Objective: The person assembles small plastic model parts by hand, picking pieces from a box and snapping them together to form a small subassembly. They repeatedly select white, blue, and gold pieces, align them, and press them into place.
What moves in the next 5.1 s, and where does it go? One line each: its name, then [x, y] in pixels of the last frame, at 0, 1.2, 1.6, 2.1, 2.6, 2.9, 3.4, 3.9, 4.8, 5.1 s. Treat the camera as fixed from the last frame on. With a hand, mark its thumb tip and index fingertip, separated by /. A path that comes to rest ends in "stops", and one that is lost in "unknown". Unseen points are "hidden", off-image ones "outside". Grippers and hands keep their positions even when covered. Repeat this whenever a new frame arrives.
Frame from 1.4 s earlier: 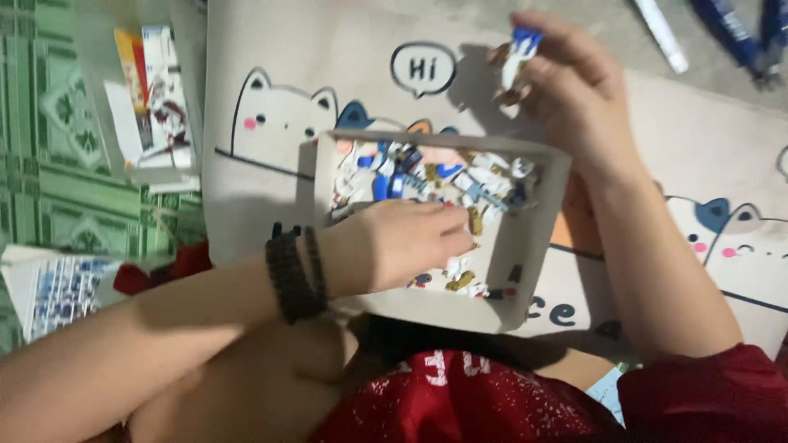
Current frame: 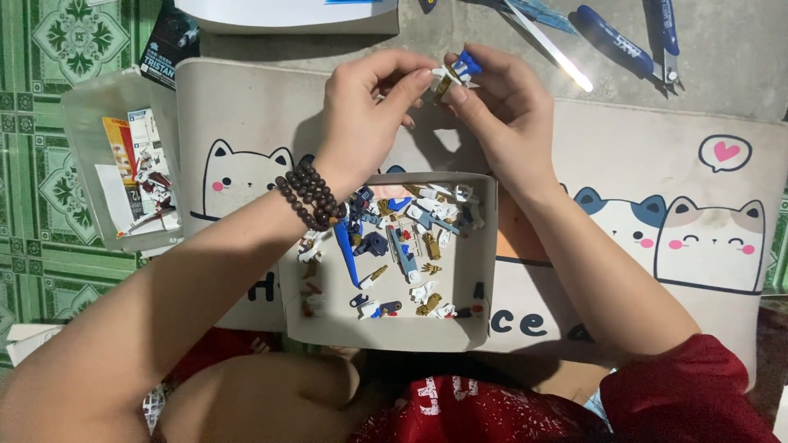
blue, white and gold model subassembly: [459, 74] [457, 81] [460, 83] [458, 88] [458, 99] [458, 102] [454, 111] [456, 104] [454, 118] [454, 123]
small white armor piece: [441, 78] [441, 82] [443, 87] [440, 93] [439, 101] [438, 103] [436, 115] [444, 109] [453, 111] [455, 119]
left hand: [425, 79]/[437, 70] [428, 85]/[431, 80] [431, 89]/[429, 86] [427, 91]/[424, 93] [426, 99]/[421, 100] [425, 104]/[420, 104] [423, 113]/[418, 115] [436, 111]/[427, 117] [458, 137]/[467, 89] [457, 142]/[462, 98]
right hand: [456, 100]/[468, 51] [449, 107]/[466, 62] [446, 112]/[471, 70] [445, 118]/[459, 69] [444, 130]/[463, 91] [442, 131]/[459, 97] [441, 141]/[453, 107] [455, 132]/[462, 93] [468, 124]/[448, 97] [466, 133]/[452, 108]

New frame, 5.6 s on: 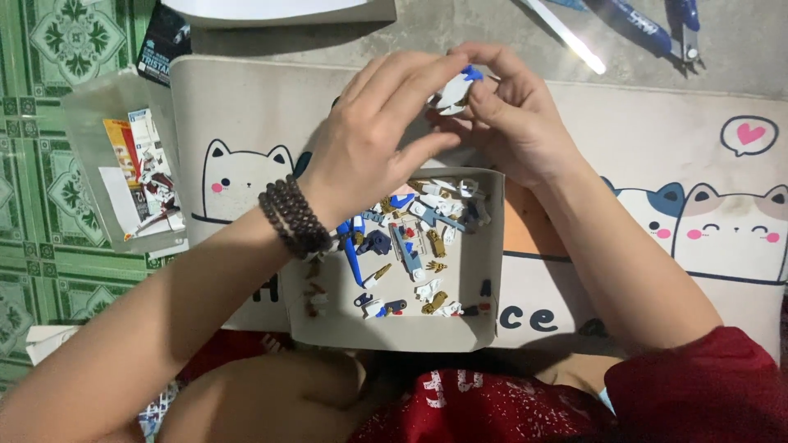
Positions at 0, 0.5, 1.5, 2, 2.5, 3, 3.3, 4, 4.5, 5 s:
blue, white and gold model subassembly: [457, 90] [446, 95] [438, 92] [428, 89] [432, 97] [433, 88] [440, 83] [438, 93] [428, 100] [424, 110]
small white armor piece: [453, 91] [438, 109] [424, 108] hidden hidden hidden hidden hidden hidden hidden
left hand: [454, 134]/[465, 56] [429, 122]/[430, 85] [402, 100]/[407, 75] [415, 109]/[432, 80] [415, 112]/[436, 90] [414, 111]/[428, 75] [416, 132]/[426, 75] [419, 119]/[425, 70] [404, 105]/[424, 68] [403, 113]/[431, 84]
right hand: [474, 95]/[457, 54] [459, 105]/[446, 63] [454, 123]/[449, 69] [440, 136]/[435, 74] [451, 114]/[445, 62] [460, 101]/[446, 68] [466, 93]/[444, 68] [461, 93]/[433, 72] [448, 112]/[426, 94] [446, 119]/[425, 95]

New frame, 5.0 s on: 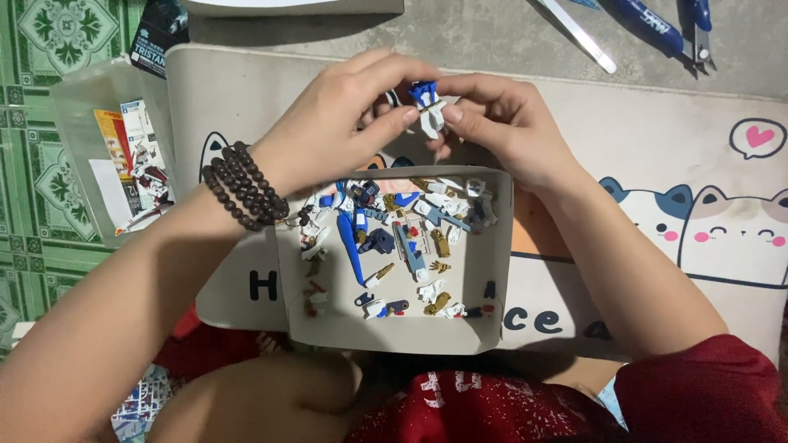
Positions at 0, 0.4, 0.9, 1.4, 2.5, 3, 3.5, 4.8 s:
blue, white and gold model subassembly: [427, 108] [437, 101] [428, 109] [425, 112] [440, 81] [436, 84] [428, 91] [428, 94]
left hand: [407, 111]/[436, 82] [365, 133]/[391, 104] [351, 204]/[356, 185] [350, 202]/[370, 182] [352, 211]/[355, 202] [334, 235]/[332, 243] [342, 235]/[354, 231] [288, 199]/[320, 177]
right hand: [449, 118]/[428, 93] [447, 128]/[436, 86] [438, 142]/[432, 91] [436, 145]/[429, 97] [453, 110]/[446, 68] [452, 104]/[441, 71] [438, 110]/[429, 76] [434, 120]/[428, 76]

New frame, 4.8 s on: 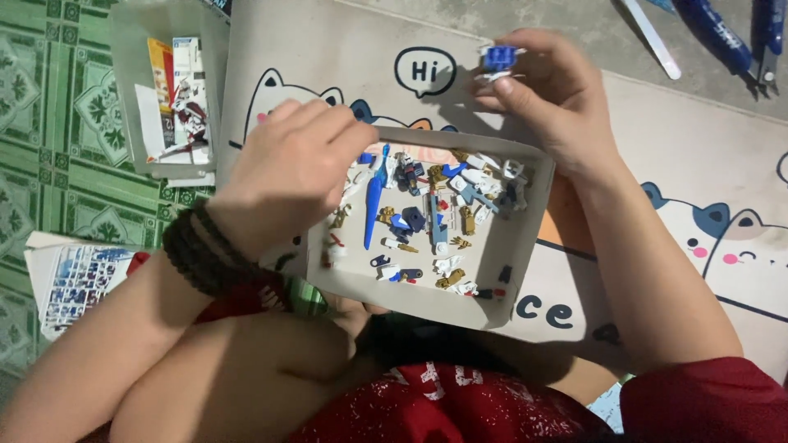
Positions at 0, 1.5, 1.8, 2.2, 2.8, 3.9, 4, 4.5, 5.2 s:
blue, white and gold model subassembly: [499, 64] [495, 79] [489, 87] [489, 83] [488, 64] [516, 62] [514, 64] [514, 67] [557, 84]
left hand: [332, 153]/[370, 136] [427, 104]/[442, 74] [471, 67]/[491, 51] [467, 84]/[476, 54] [469, 69]/[472, 38] [466, 80]/[514, 16] [469, 85]/[511, 23] [479, 87]/[504, 31] [535, 106]/[558, 42]
right hand: [498, 93]/[504, 43] [495, 105]/[492, 66] [495, 112]/[484, 83] [497, 118]/[494, 74] [501, 109]/[505, 55] [533, 85]/[503, 51] [530, 88]/[500, 55] [523, 92]/[503, 59] [539, 111]/[505, 68]

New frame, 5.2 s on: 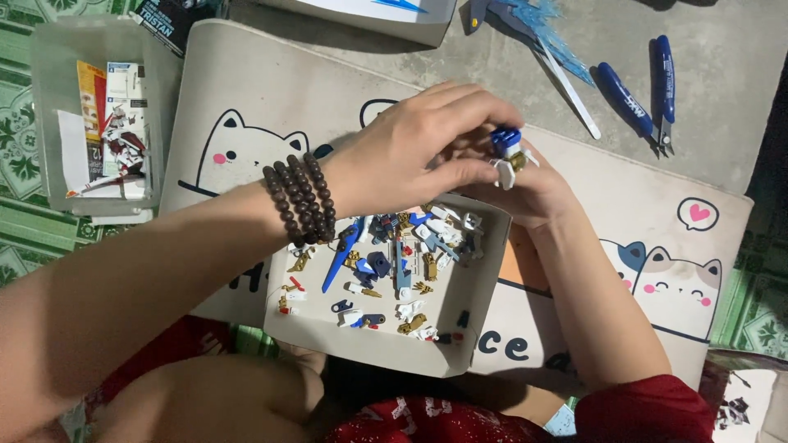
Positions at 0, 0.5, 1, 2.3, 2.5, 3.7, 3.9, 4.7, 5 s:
blue, white and gold model subassembly: [508, 155] [466, 125] [459, 131] [458, 141] [457, 143] [468, 151] [471, 160] [480, 167] [479, 168]
left hand: [494, 174]/[514, 127] [463, 120]/[477, 94] [456, 122]/[463, 108] [314, 208]/[314, 203] [317, 208]/[317, 203] [303, 206]/[310, 198] [300, 215]/[313, 202] [323, 218]/[330, 200] [347, 204]/[360, 186]
right hand: [492, 175]/[462, 134] [506, 131]/[468, 108] [483, 146]/[467, 110] [461, 163]/[440, 121] [456, 168]/[441, 122] [481, 171]/[453, 142] [484, 178]/[454, 154] [485, 188]/[457, 171] [486, 183]/[457, 177]

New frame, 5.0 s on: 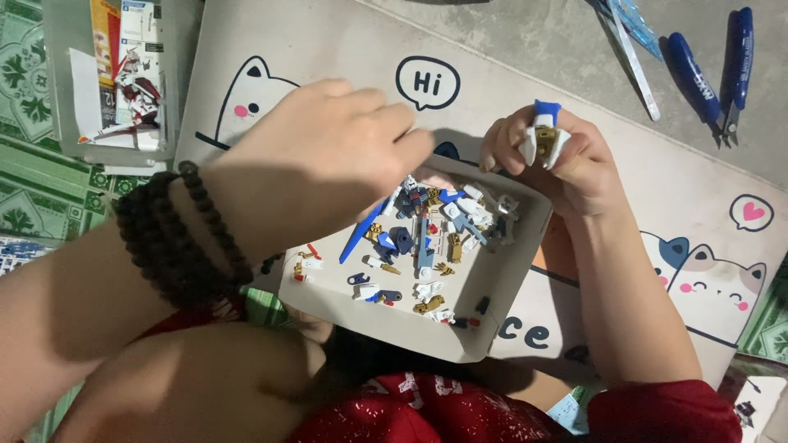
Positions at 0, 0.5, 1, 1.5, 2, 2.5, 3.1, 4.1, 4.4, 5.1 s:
blue, white and gold model subassembly: [544, 134] [541, 143] [514, 138] [501, 151] [496, 116] [493, 144] [492, 147] [493, 153] [486, 145] [491, 154]
left hand: [386, 166]/[403, 146] [516, 165]/[564, 111] [498, 150]/[516, 110] [484, 168]/[542, 142] [496, 133]/[511, 72] [493, 151]/[509, 92] [490, 153]/[513, 96] [496, 141]/[526, 111] [466, 148]/[506, 94] [481, 140]/[519, 106]
right hand: [552, 154]/[515, 143] [551, 157]/[531, 136] [517, 173]/[509, 123] [517, 144]/[505, 141] [492, 164]/[514, 98] [494, 163]/[510, 128] [489, 163]/[505, 142] [497, 182]/[496, 135] [497, 172]/[499, 130] [495, 182]/[492, 131]

